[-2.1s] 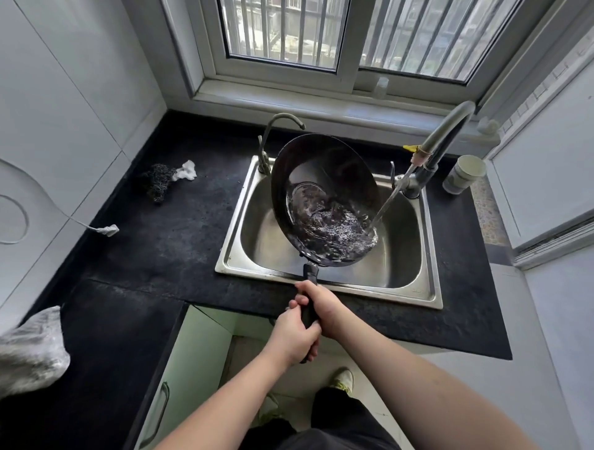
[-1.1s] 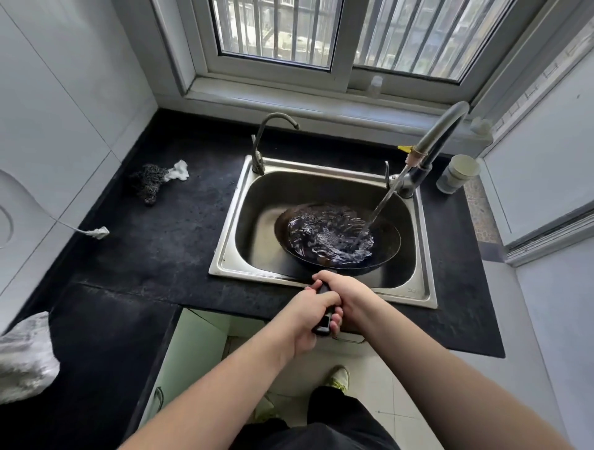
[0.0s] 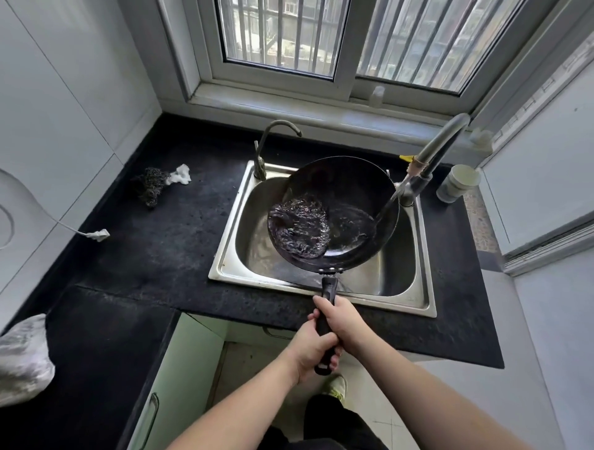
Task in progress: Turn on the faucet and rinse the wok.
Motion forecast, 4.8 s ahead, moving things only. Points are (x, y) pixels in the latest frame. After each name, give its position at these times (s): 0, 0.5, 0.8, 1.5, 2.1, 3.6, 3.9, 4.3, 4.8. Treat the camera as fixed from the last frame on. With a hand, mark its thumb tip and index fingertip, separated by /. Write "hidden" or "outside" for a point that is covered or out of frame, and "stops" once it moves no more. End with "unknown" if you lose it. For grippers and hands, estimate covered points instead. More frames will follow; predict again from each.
black wok: (334, 213) (341, 190) (346, 179) (349, 168) (362, 172) (354, 174) (366, 176) (359, 182) (331, 185)
left hand: (335, 342)/(339, 332) (335, 326)/(336, 320) (332, 315)/(333, 313) (331, 305)/(330, 302) (346, 310)/(345, 303) (343, 314)/(343, 303) (362, 320)/(357, 308) (359, 318)/(358, 309) (332, 317)/(334, 310)
right hand: (314, 299)/(315, 311) (315, 287)/(318, 299) (315, 278)/(319, 288) (314, 269)/(317, 275) (333, 270)/(332, 277) (328, 277)/(329, 284) (342, 278)/(343, 287) (341, 280)/(341, 289) (313, 283)/(315, 292)

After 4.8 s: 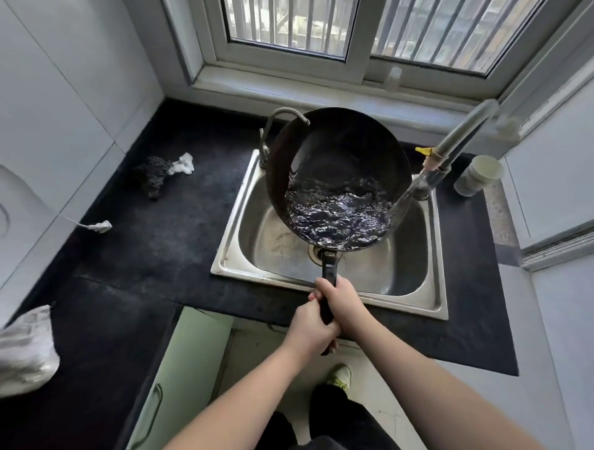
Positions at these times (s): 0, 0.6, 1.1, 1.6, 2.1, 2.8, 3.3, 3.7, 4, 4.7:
black wok: (339, 179) (330, 225) (343, 235) (344, 224) (355, 244) (356, 240) (354, 219) (348, 199) (358, 172) (374, 146)
left hand: (336, 319)/(338, 312) (318, 342)/(320, 340) (332, 313)/(328, 278) (310, 282)/(306, 284) (327, 272)/(323, 281) (355, 288)/(355, 293) (334, 329)/(329, 324) (324, 332)/(319, 325) (334, 312)/(325, 295) (338, 293)/(329, 270)
right hand: (317, 282)/(319, 292) (300, 300)/(307, 309) (318, 276)/(322, 292) (300, 250)/(293, 259) (309, 251)/(303, 263) (331, 267)/(319, 278) (318, 277)/(320, 297) (304, 288)/(310, 300) (314, 276)/(320, 287) (324, 257)/(325, 263)

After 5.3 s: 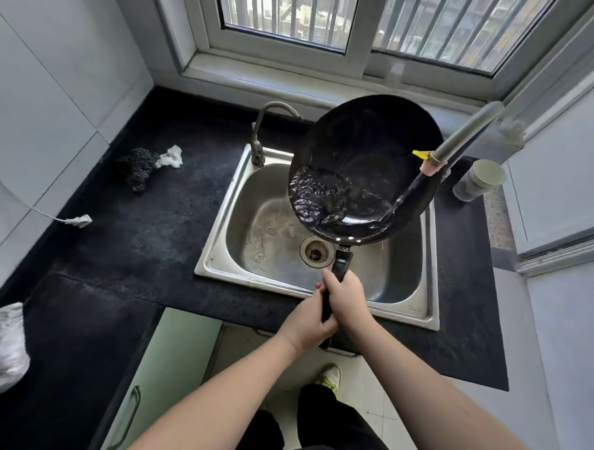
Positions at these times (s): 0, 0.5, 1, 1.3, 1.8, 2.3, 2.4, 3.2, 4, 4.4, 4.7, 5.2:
black wok: (366, 170) (334, 198) (301, 238) (300, 227) (326, 230) (349, 249) (356, 247) (354, 261) (440, 268) (395, 247) (384, 239) (373, 244)
left hand: (340, 312)/(334, 286) (314, 318)/(306, 296) (284, 320)/(278, 298) (277, 304)/(285, 280) (275, 258)/(271, 256) (294, 227)/(302, 226) (319, 224)/(320, 214) (368, 226)/(370, 223) (429, 273)/(434, 261) (411, 295)/(419, 282) (372, 307)/(388, 279) (382, 302)/(396, 314)
right hand: (326, 270)/(324, 277) (297, 277)/(298, 289) (272, 278)/(273, 301) (266, 261)/(278, 282) unknown

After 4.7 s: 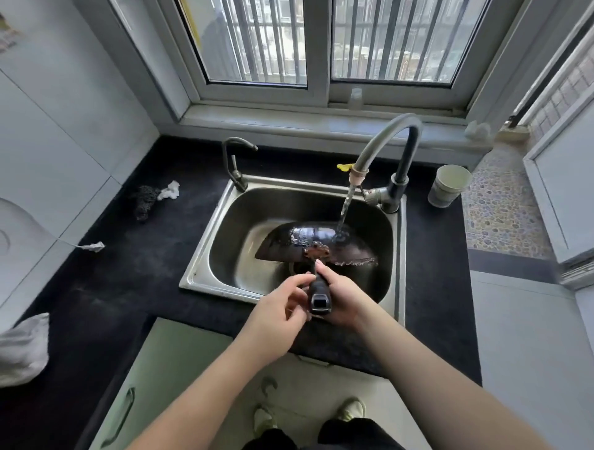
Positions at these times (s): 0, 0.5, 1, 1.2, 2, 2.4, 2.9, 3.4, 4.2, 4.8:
black wok: (316, 245) (313, 251) (316, 249) (318, 248) (340, 241) (347, 243) (342, 248) (334, 246) (309, 253) (286, 257)
left hand: (298, 306)/(313, 280) (316, 303)/(327, 314) (324, 314)/(323, 313) (330, 311)/(325, 303) (339, 319)/(337, 306) (341, 327)/(340, 317) (339, 341)/(338, 334) (337, 319)/(336, 313) (324, 301)/(321, 300) (292, 308)/(291, 308)
right hand: (313, 262)/(305, 279) (308, 280)/(299, 295) (313, 282)/(303, 292) (316, 276)/(309, 289) (329, 282)/(331, 291) (329, 291)/(335, 299) (327, 303)/(335, 311) (321, 285)/(329, 293) (301, 275)/(297, 287) (279, 281)/(275, 292)

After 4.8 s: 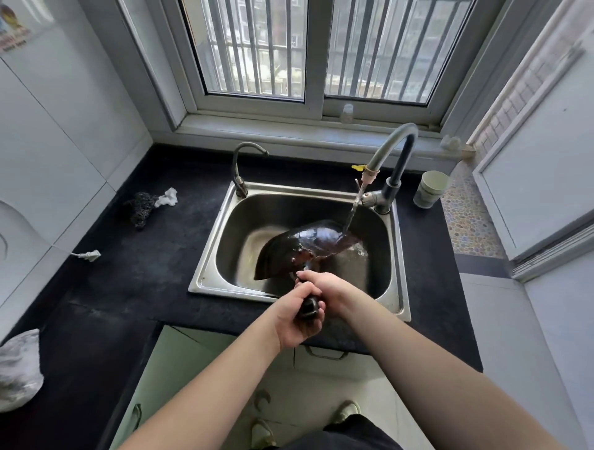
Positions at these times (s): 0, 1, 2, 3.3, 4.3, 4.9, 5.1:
black wok: (310, 250) (304, 273) (327, 272) (398, 271) (400, 263) (385, 245) (382, 241)
left hand: (322, 295)/(322, 295) (301, 354)/(302, 350) (308, 407)/(321, 391) (381, 412)/(386, 409) (363, 367)/(360, 368) (340, 328)/(339, 329) (336, 321)/(334, 321)
right hand: (300, 274)/(300, 284) (286, 309)/(291, 325) (294, 341)/(303, 358) (352, 339)/(363, 362) (345, 303)/(349, 322) (334, 277)/(331, 296) (331, 273)/(326, 290)

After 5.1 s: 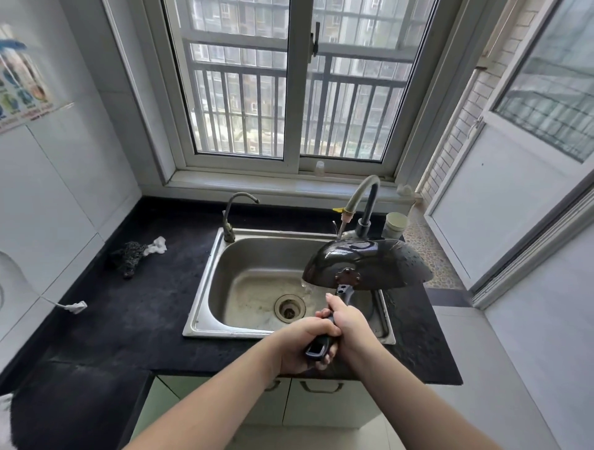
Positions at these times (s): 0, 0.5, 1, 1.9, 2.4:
black wok: (367, 264) (329, 266) (308, 276) (332, 265) (336, 259)
left hand: (337, 336)/(337, 336) (307, 334)/(304, 335) (308, 328)/(304, 327) (345, 278)/(347, 279) (352, 275)/(356, 278)
right hand: (326, 298)/(324, 312) (296, 299)/(293, 315) (286, 303)/(288, 316) (316, 281)/(325, 283) (320, 269)/(337, 277)

